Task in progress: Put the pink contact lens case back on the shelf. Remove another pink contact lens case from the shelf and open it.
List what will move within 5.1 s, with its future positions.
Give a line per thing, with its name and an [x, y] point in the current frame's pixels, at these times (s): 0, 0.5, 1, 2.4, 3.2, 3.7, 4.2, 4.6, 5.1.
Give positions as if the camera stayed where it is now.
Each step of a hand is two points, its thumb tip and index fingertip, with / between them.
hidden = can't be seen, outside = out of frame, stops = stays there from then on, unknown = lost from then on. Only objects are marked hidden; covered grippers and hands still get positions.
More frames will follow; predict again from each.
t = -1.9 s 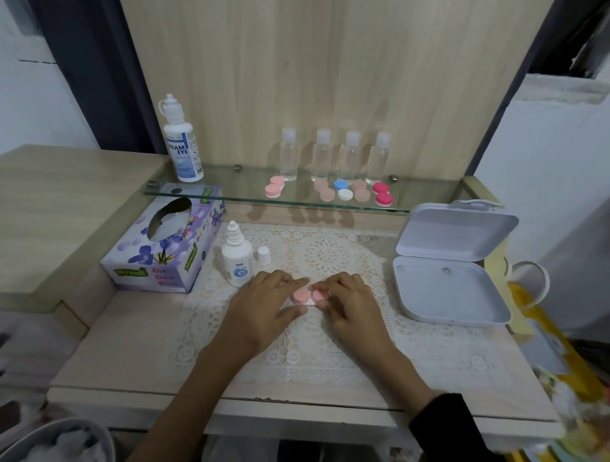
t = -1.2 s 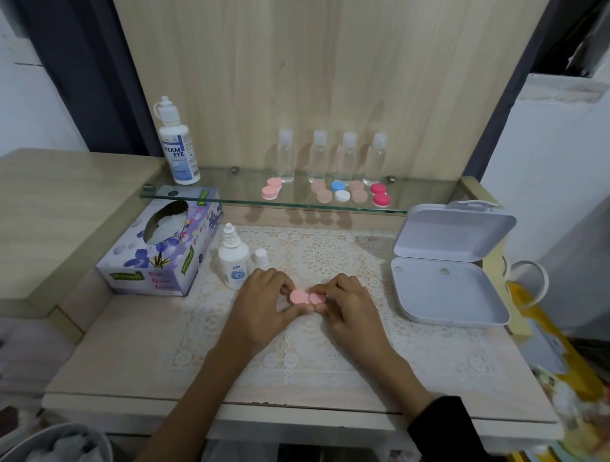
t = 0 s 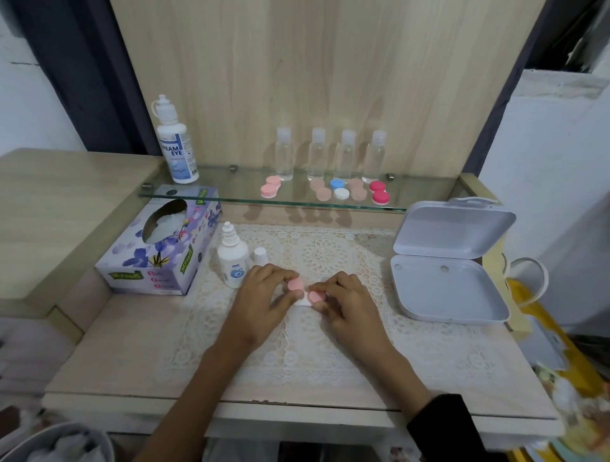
white contact lens case base: [306, 300] [307, 299] [306, 298] [306, 299] [306, 299] [306, 298] [307, 299] [307, 297] [333, 289]
pink lens case cap: [315, 296] [316, 296] [316, 296] [316, 296] [316, 296] [317, 297] [321, 272] stops
left hand: [302, 290]/[298, 275] [294, 275]/[304, 259] [303, 301]/[299, 282] [302, 301]/[300, 289] [301, 302]/[300, 288] [300, 302]/[300, 288] [301, 301]/[300, 287] [300, 301]/[297, 282] [298, 304]/[287, 268]
right hand: [313, 301]/[307, 286] [312, 300]/[307, 285] [312, 302]/[307, 285] [308, 304]/[310, 292] [311, 302]/[307, 288] [310, 305]/[308, 289] [321, 274]/[318, 266] [307, 302]/[312, 288] [337, 298]/[341, 282]

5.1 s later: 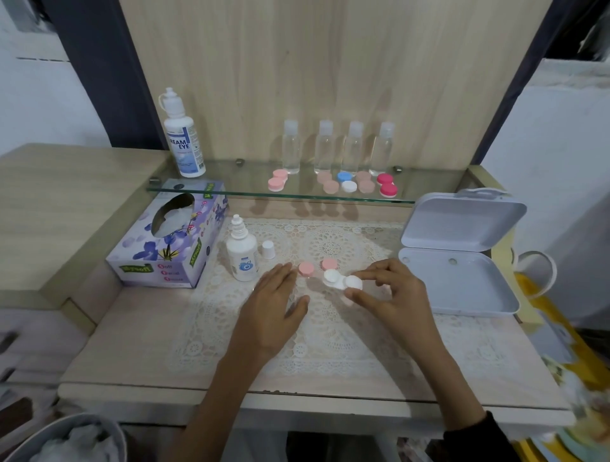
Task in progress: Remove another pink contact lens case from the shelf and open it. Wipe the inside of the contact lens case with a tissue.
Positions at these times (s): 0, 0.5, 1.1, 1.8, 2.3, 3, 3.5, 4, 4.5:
white contact lens case base: [342, 281] [434, 265] [437, 263] [422, 257] [320, 290] [317, 296] stops
left hand: [307, 296]/[295, 261] [307, 297]/[296, 263] [309, 296]/[296, 264] [307, 297]/[296, 266] [312, 304]/[312, 282] [311, 300]/[308, 287] [282, 278]/[286, 272] [174, 214]/[183, 210] [172, 220]/[177, 223]
right hand: [346, 291]/[350, 274] [437, 272]/[444, 263] [447, 275]/[452, 264] [427, 263]/[439, 246] [326, 290]/[325, 283] [315, 303]/[319, 289] [318, 299]/[318, 286] stops

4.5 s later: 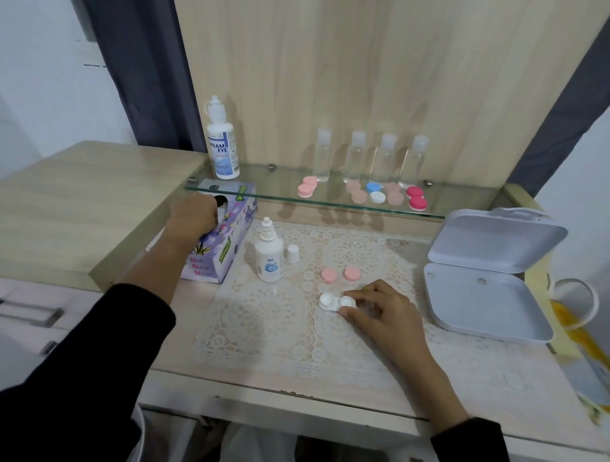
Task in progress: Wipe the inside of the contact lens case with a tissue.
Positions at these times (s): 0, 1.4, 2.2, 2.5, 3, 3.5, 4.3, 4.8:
white tissue: [220, 213] [207, 176] [329, 293] [327, 306] [327, 303] [331, 302] [325, 287] [325, 297]
left hand: [205, 218]/[209, 221] [185, 165]/[187, 163] [328, 297]/[339, 287] [335, 314]/[337, 301] [328, 308]/[336, 297] [319, 315]/[341, 277] [336, 296]/[334, 281] [330, 309]/[327, 294]

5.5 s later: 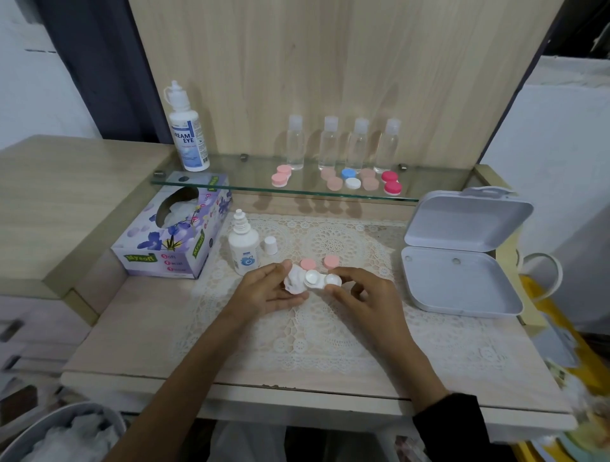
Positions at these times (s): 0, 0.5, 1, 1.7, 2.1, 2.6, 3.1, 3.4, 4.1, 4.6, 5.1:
white contact lens case base: [323, 280] [320, 294] [312, 290] [312, 291] [309, 291] [313, 292] [309, 292] [310, 292] [307, 292] [316, 293] [315, 292]
white tissue: [295, 279] [312, 279] [333, 277] [326, 291] [322, 293] [328, 286] [325, 301] [328, 302] [323, 297] [332, 285] [332, 286]
left hand: [292, 265]/[302, 273] [309, 273]/[315, 263] [321, 292]/[316, 268] [319, 295]/[317, 280] [317, 295]/[315, 281] [318, 297]/[315, 282] [311, 296]/[315, 281] [312, 297]/[315, 282] [312, 296]/[315, 281] [312, 299]/[314, 282] [309, 295]/[312, 280]
right hand: [330, 285]/[327, 269] [314, 298]/[319, 283] [340, 279]/[345, 282] [320, 296]/[323, 289] [326, 298]/[333, 301] [331, 288]/[330, 291] [315, 302]/[324, 304] [321, 308]/[336, 310] [325, 298]/[332, 307] [330, 280]/[329, 285] [321, 287]/[326, 288]

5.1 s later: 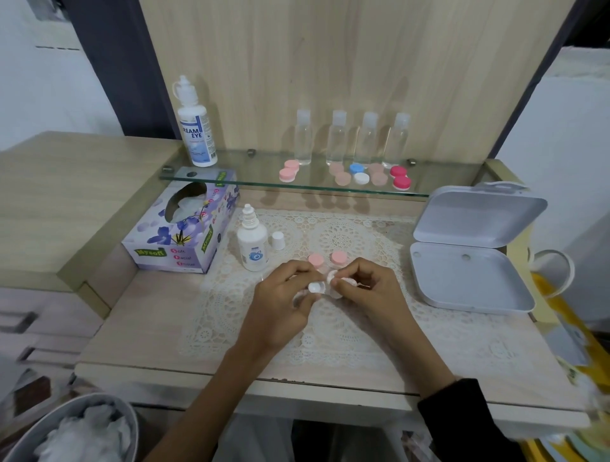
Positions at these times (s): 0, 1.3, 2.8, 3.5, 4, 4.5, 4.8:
white contact lens case base: [323, 288] [315, 275] [313, 280] [310, 279] [316, 277] [322, 288] [323, 285]
left hand: [318, 290]/[320, 275] [314, 290]/[307, 260] [312, 292]/[307, 270] [314, 295]/[302, 263] [307, 276]/[302, 269] [316, 278]/[309, 268] [323, 291]/[317, 271]
right hand: [330, 282]/[335, 284] [326, 281]/[332, 271] [329, 279]/[327, 283] [321, 280]/[319, 283] [340, 269]/[340, 262] [335, 281]/[330, 281] [339, 283]/[336, 283]

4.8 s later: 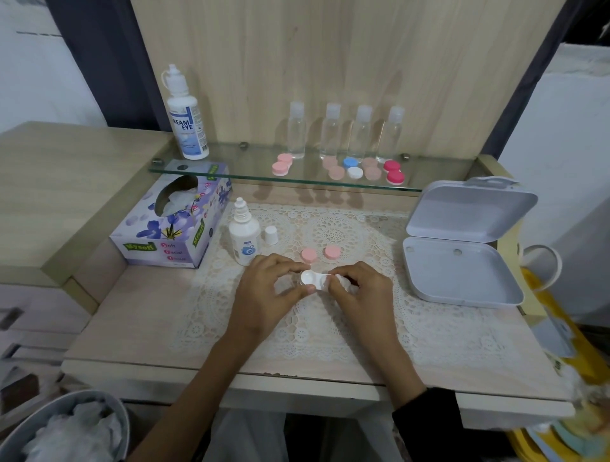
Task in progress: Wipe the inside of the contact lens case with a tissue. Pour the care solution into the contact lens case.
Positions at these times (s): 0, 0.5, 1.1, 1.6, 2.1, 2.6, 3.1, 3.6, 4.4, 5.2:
white tissue: [341, 283] [349, 282] [349, 270] [249, 311] [84, 401] outside outside outside hidden hidden
left hand: [316, 285]/[310, 266] [316, 283]/[307, 267] [300, 278]/[303, 270] [179, 282]/[190, 275] [13, 323]/[36, 306] outside outside outside [256, 285]/[270, 274] [306, 279]/[308, 263]
right hand: [332, 278]/[329, 277] [339, 265]/[345, 267] [344, 268]/[340, 258] [240, 304]/[236, 304] [77, 386]/[70, 384] outside outside [5, 448]/outside [299, 295]/[289, 280] [324, 285]/[322, 270]

